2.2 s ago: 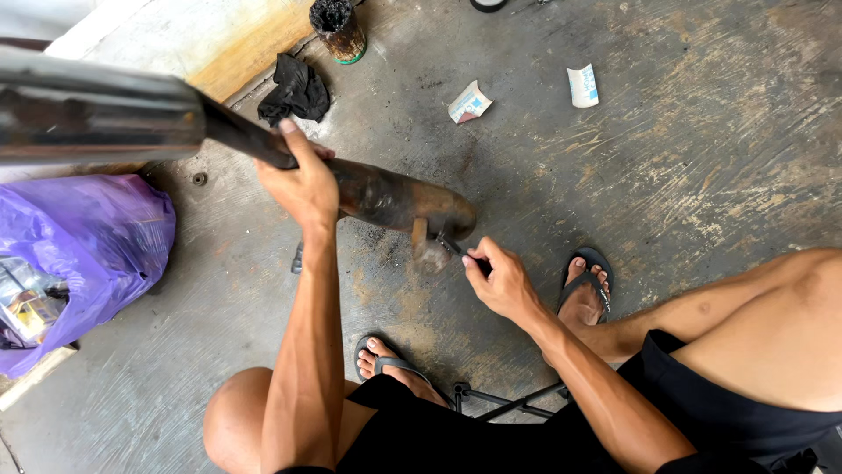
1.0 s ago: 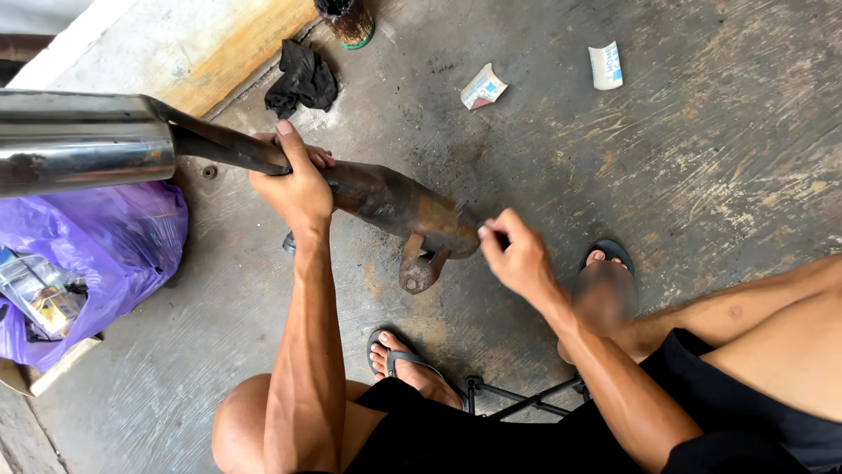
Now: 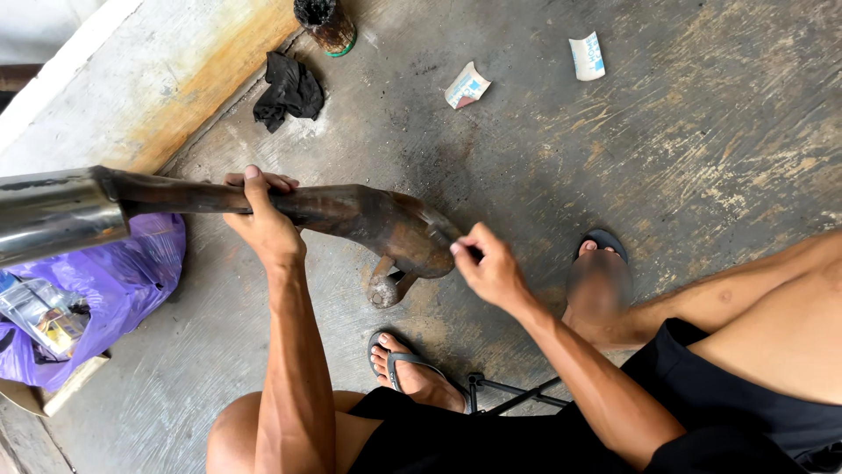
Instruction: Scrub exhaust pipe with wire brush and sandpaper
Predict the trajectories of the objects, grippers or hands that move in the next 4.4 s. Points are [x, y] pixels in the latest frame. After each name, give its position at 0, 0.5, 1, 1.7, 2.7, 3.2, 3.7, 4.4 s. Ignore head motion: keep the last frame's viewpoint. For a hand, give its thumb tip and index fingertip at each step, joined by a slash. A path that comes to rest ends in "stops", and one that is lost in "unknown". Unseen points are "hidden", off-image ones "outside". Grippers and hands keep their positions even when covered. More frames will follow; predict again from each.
rusty motorcycle exhaust pipe: [303, 205] [299, 225] [308, 228] [310, 226] [311, 227] [316, 224] stops
small black wire brush: [459, 246] [450, 266] [443, 269] [430, 264] [422, 252] [435, 260] [413, 232] [381, 225]
left hand: [252, 166]/[267, 182] [233, 192]/[250, 211] [249, 205]/[261, 221] [255, 202]/[265, 221] [253, 209]/[262, 226] [260, 203]/[266, 217] [263, 209]/[267, 222] [268, 200]/[273, 212]
right hand: [461, 247]/[468, 244] [446, 267]/[452, 266] [435, 275]/[441, 276] [432, 274]/[435, 277] [421, 266]/[427, 268] [433, 263]/[439, 267] [413, 243]/[422, 245] [391, 229]/[399, 229]

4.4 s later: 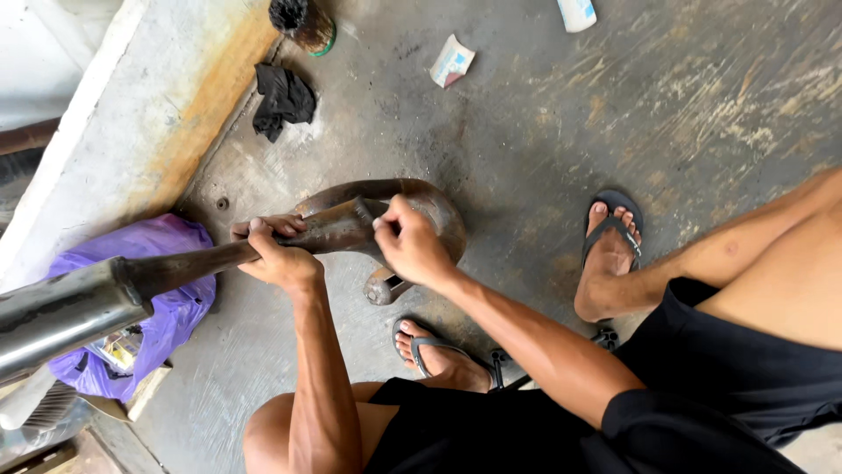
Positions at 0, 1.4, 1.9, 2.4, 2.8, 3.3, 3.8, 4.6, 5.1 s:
rusty motorcycle exhaust pipe: [311, 233] [315, 208] [316, 215] [314, 203] [316, 207] [314, 206] [312, 208] [314, 213] [316, 215]
small black wire brush: [375, 222] [359, 216] [389, 242] [389, 228] [384, 236] [379, 234] [428, 228] [422, 220] [422, 221]
left hand: [257, 219]/[264, 229] [271, 189]/[300, 196] [270, 184]/[289, 180] [271, 185]/[298, 183] [294, 200]/[286, 190] [284, 192]/[278, 193] [278, 192]/[272, 195] [271, 196]/[261, 204] [274, 204]/[262, 210]
right hand: [385, 225]/[393, 224] [367, 226]/[369, 228] [381, 239]/[386, 239] [389, 236]/[391, 238] [381, 232]/[384, 230] [373, 240]/[374, 237] [421, 231]/[420, 232] [417, 229]/[414, 233] [419, 233]/[417, 240]

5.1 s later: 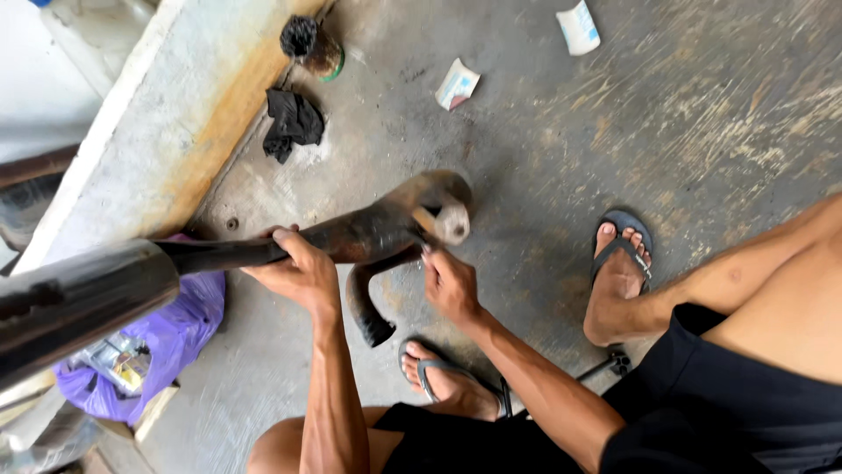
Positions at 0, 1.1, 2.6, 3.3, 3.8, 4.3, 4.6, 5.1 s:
rusty motorcycle exhaust pipe: [321, 241] [324, 239] [328, 244] [335, 246] [336, 247] [337, 241] [347, 246] [344, 246]
small black wire brush: [426, 244] [424, 235] [413, 228] [427, 240] [414, 217] [422, 234] [425, 233] [416, 206]
left hand: [279, 232]/[267, 238] [277, 232]/[265, 240] [287, 235]/[274, 241] [296, 238]/[286, 243] [288, 231]/[289, 242] [288, 224]/[296, 237] [297, 228]/[306, 243] [294, 233]/[303, 249]
right hand: [423, 257]/[422, 263] [425, 251]/[424, 258] [417, 248]/[413, 251] [431, 265]/[426, 259] [420, 252]/[417, 243] [429, 264]/[420, 257] [430, 258]/[424, 252] [420, 247]/[415, 234]

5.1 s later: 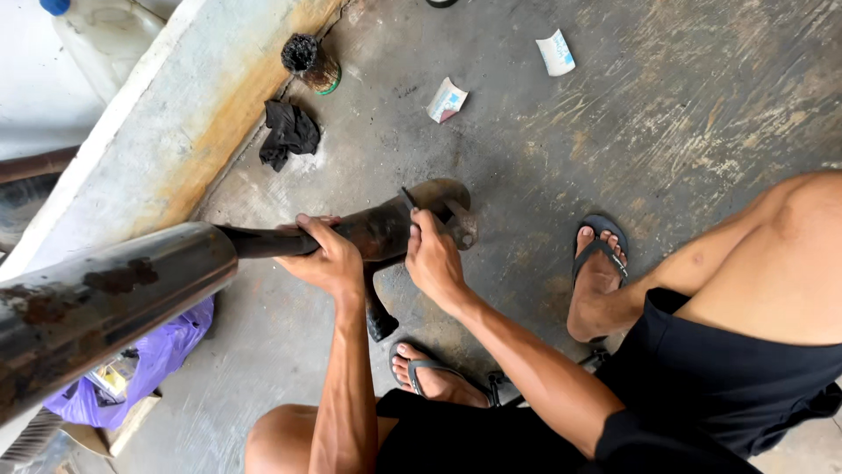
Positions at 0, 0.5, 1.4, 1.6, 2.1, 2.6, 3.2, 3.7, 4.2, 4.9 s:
rusty motorcycle exhaust pipe: [346, 234] [335, 236] [328, 235] [330, 236] stops
small black wire brush: [412, 204] [420, 238] [394, 225] [395, 235] [460, 194] [460, 195] [471, 186] [484, 188] [479, 194] [454, 200]
left hand: [301, 220]/[308, 235] [288, 216]/[291, 230] [278, 221]/[278, 234] [279, 218]/[281, 232] [285, 214]/[286, 224] [301, 206]/[297, 223] [296, 212]/[296, 225] [292, 215]/[290, 228] [287, 219]/[288, 231] [295, 218]/[295, 233]
right hand: [415, 242]/[410, 231] [425, 260]/[417, 252] [402, 254]/[400, 247] [405, 259]/[402, 248] [460, 199]/[446, 199] [451, 209]/[444, 210] [461, 198]/[458, 195] [468, 206]/[467, 204] [459, 209]/[457, 208] [446, 216]/[443, 214]

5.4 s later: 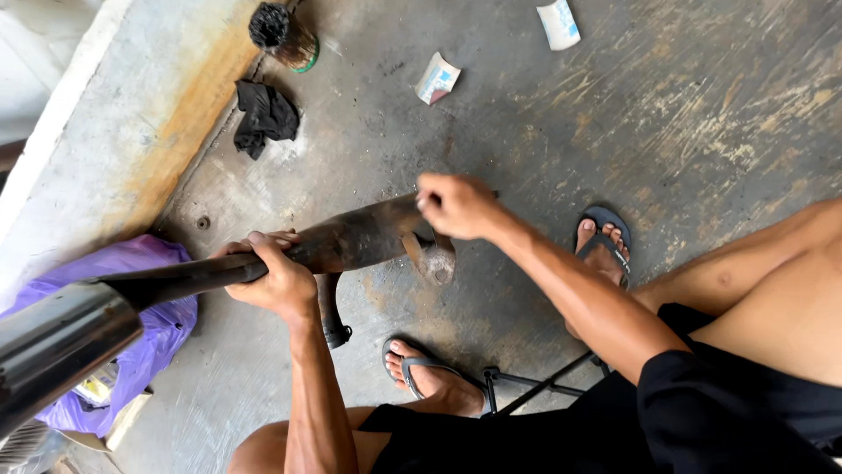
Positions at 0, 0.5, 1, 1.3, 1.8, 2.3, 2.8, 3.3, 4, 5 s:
rusty motorcycle exhaust pipe: [311, 249] [314, 252] [308, 252] [302, 246] [283, 249] [281, 253] [281, 251] [282, 257] [284, 255] [286, 252]
small black wire brush: [434, 200] [412, 217] [418, 222] [420, 221] [406, 237] [394, 229] [390, 214] [383, 240] [380, 229] [395, 225]
left hand: [253, 232]/[252, 249] [264, 233]/[265, 248] [257, 229]/[255, 243] [248, 228]/[253, 242] [222, 231]/[232, 246] [225, 231]/[236, 248] stops
right hand: [435, 210]/[430, 209] [420, 221]/[422, 220] [427, 222]/[426, 220] [423, 231]/[423, 228] [405, 239]/[406, 232] [391, 230]/[388, 232] [389, 227]/[389, 228] [382, 234]/[387, 233] [378, 236]/[378, 236] [388, 232]/[387, 233]

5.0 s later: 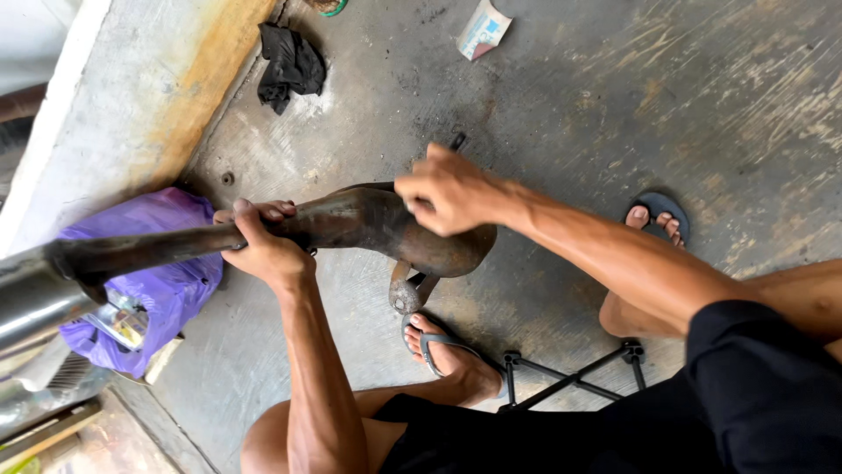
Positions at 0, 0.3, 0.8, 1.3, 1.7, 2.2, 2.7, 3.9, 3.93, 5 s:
rusty motorcycle exhaust pipe: [303, 225] [299, 224] [299, 220] [292, 223] [292, 231] [293, 226] [291, 228] [290, 256] [289, 258] [289, 242]
small black wire brush: [422, 200] [417, 217] [416, 221] [433, 214] [456, 259] [458, 267] [482, 260] [431, 273] [432, 273] [417, 258]
left hand: [242, 203]/[245, 218] [237, 198]/[246, 214] [244, 191]/[252, 211] [237, 196]/[244, 214] [225, 212]/[249, 231] [232, 207]/[253, 227] [230, 218]/[244, 232] [220, 265]/[236, 272] [222, 264]/[237, 271] [245, 236]/[253, 243]
right hand: [415, 207]/[414, 209] [413, 214]/[413, 217] [416, 226]/[417, 230] [430, 233]/[428, 231] [459, 265]/[463, 265] [474, 272]/[475, 275] [469, 263]/[473, 274] [423, 287]/[427, 292] [425, 284]/[428, 289] [409, 257]/[415, 259]

